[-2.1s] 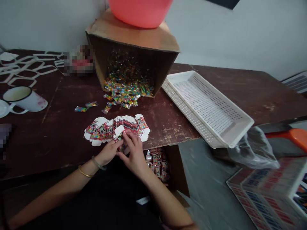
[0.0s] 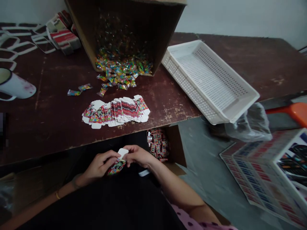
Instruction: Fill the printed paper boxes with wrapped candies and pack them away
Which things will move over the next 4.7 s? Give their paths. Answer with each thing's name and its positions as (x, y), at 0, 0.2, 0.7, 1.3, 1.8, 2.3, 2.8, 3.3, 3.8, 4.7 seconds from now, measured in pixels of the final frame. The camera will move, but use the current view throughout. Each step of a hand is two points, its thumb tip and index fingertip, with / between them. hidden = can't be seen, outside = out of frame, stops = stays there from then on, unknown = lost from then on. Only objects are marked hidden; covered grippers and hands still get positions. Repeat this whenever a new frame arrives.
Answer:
printed paper candy box: (117, 165) (111, 168) (107, 166) (59, 164) (74, 137) (76, 140) (86, 142) (113, 138) hidden hidden
printed paper candy box: (141, 105) (141, 105) (141, 105) (141, 105) (141, 105) (141, 105) (141, 105) (141, 105) (141, 105) (117, 149)
wrapped candy: (74, 93) (74, 93) (74, 93) (79, 109) (85, 127) hidden hidden hidden hidden hidden
left hand: (117, 158)/(119, 157) (113, 158)/(119, 146) (111, 166)/(119, 149) (64, 168)/(74, 156) (89, 138)/(92, 131) (90, 133)/(100, 136) (97, 131)/(105, 135) (114, 138)/(121, 133) (120, 131)/(125, 131) (127, 152)/(126, 151)
right hand: (122, 157)/(121, 153) (115, 159)/(110, 161) (114, 171)/(108, 162) (59, 124)/(59, 110) (91, 130)/(88, 131) (97, 126)/(88, 124) (96, 134)/(91, 133) (126, 131)/(119, 128) (140, 108)/(142, 100) (122, 146)/(125, 144)

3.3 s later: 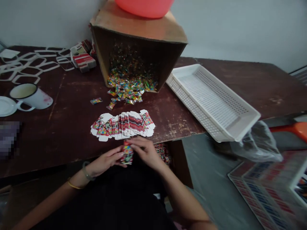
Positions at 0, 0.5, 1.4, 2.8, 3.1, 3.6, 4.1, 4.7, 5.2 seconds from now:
printed paper candy box: (147, 120) (148, 120) (126, 164) (121, 185) (119, 183) (115, 182) (96, 186) (94, 144) (103, 153)
wrapped candy: (96, 100) (96, 100) (96, 100) (96, 100) (96, 100) (96, 100) (96, 102) (106, 144) hidden
left hand: (123, 152)/(128, 147) (129, 146)/(132, 145) (136, 168)/(134, 167) (118, 190)/(126, 168) (119, 184)/(127, 169) (117, 186)/(126, 174) (89, 193)/(91, 191) (96, 147)/(99, 139) (101, 142)/(112, 147)
right hand: (135, 147)/(129, 143) (146, 123)/(148, 115) (131, 161)/(134, 160) (121, 182)/(119, 189) (120, 177)/(114, 176) (119, 184)/(113, 179) (97, 107)/(96, 103) (104, 147)/(100, 142) (112, 142)/(107, 137)

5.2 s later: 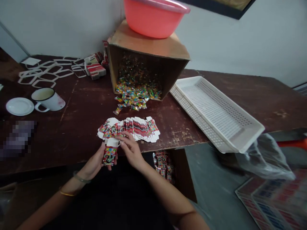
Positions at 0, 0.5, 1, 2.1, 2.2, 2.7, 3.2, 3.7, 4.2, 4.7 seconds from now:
printed paper candy box: (110, 154) (115, 153) (118, 155) hidden hidden hidden hidden hidden hidden hidden
printed paper candy box: (153, 127) (153, 127) (153, 127) (129, 151) (129, 157) (130, 167) (123, 189) (118, 191) (118, 188) (106, 188)
left hand: (108, 144)/(117, 150) (116, 146)/(121, 148) (123, 152)/(125, 151) (139, 151)/(140, 146) (140, 159)/(141, 157) (139, 164)/(133, 165) (129, 178)/(128, 178) (120, 182)/(131, 167) (118, 189)/(128, 168) (111, 180)/(117, 170)
right hand: (118, 144)/(114, 140) (118, 147)/(116, 145) (122, 149)/(116, 146) (141, 149)/(139, 141) (138, 153)/(134, 146) (137, 161)/(135, 157) (133, 180)/(129, 168) (125, 178)/(119, 183) (121, 174)/(118, 173) (120, 150)/(115, 151)

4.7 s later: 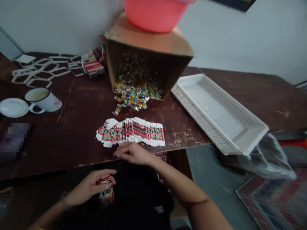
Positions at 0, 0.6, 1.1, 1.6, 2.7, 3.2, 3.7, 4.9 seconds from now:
printed paper candy box: (106, 192) (89, 149) (104, 158) (121, 156) (135, 161) (138, 159) hidden hidden
printed paper candy box: (158, 134) (158, 134) (158, 134) (158, 134) (158, 134) (158, 134) (159, 132) (136, 165)
wrapped candy: (117, 111) (102, 129) hidden hidden hidden hidden hidden hidden
left hand: (110, 185)/(117, 174) (97, 148)/(99, 145) (101, 144)/(113, 151) (119, 155)/(124, 151) (134, 157)/(136, 149) (137, 155)/(141, 148) (143, 154)/(146, 151) (140, 158)/(138, 159)
right hand: (120, 153)/(115, 155) (102, 128)/(100, 120) (107, 150)/(107, 150) (120, 156)/(115, 152) (135, 150)/(130, 147) (139, 155)/(135, 149) (163, 146)/(163, 134) (144, 160)/(142, 153)

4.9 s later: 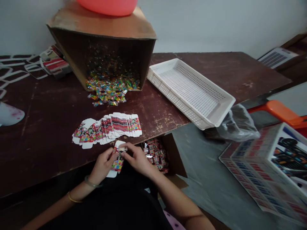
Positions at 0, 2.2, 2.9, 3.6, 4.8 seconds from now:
printed paper candy box: (118, 160) (93, 155) (104, 154) (111, 151) hidden
wrapped candy: hidden (121, 94) (104, 142) hidden hidden
left hand: (119, 153)/(118, 155) (90, 150)/(98, 145) (102, 149)/(110, 145) (109, 149)/(115, 148) (117, 149)/(122, 147)
right hand: (121, 153)/(120, 147) (122, 99)/(119, 95) (106, 145)/(104, 143) (112, 154)/(107, 149) (137, 131)/(135, 127)

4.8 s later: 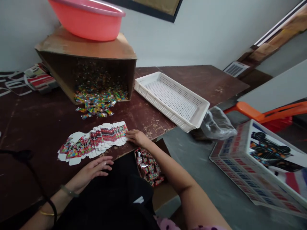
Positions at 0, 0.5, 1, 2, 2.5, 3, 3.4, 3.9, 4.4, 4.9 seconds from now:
printed paper candy box: (122, 132) (100, 167) (100, 178) (97, 208) (92, 207) (66, 201) (77, 161) (84, 168) (78, 171) (85, 168)
wrapped candy: hidden hidden hidden hidden hidden (107, 108) (86, 149) hidden hidden hidden
left hand: (107, 160)/(113, 158) (108, 163)/(109, 160) (110, 175)/(109, 173) (100, 199)/(110, 180) (96, 204)/(106, 183) (65, 200)/(72, 191) (86, 160)/(90, 153) (96, 168)/(97, 157) (78, 159)/(92, 162) (89, 163)/(95, 158)
right hand: (128, 140)/(125, 136) (105, 171)/(101, 164) (107, 171)/(106, 171) (99, 199)/(97, 207) (99, 205)/(92, 200) (105, 111)/(104, 108) (93, 139)/(94, 140) (86, 159)/(90, 155) (87, 163)/(83, 161) (88, 166)/(83, 162)

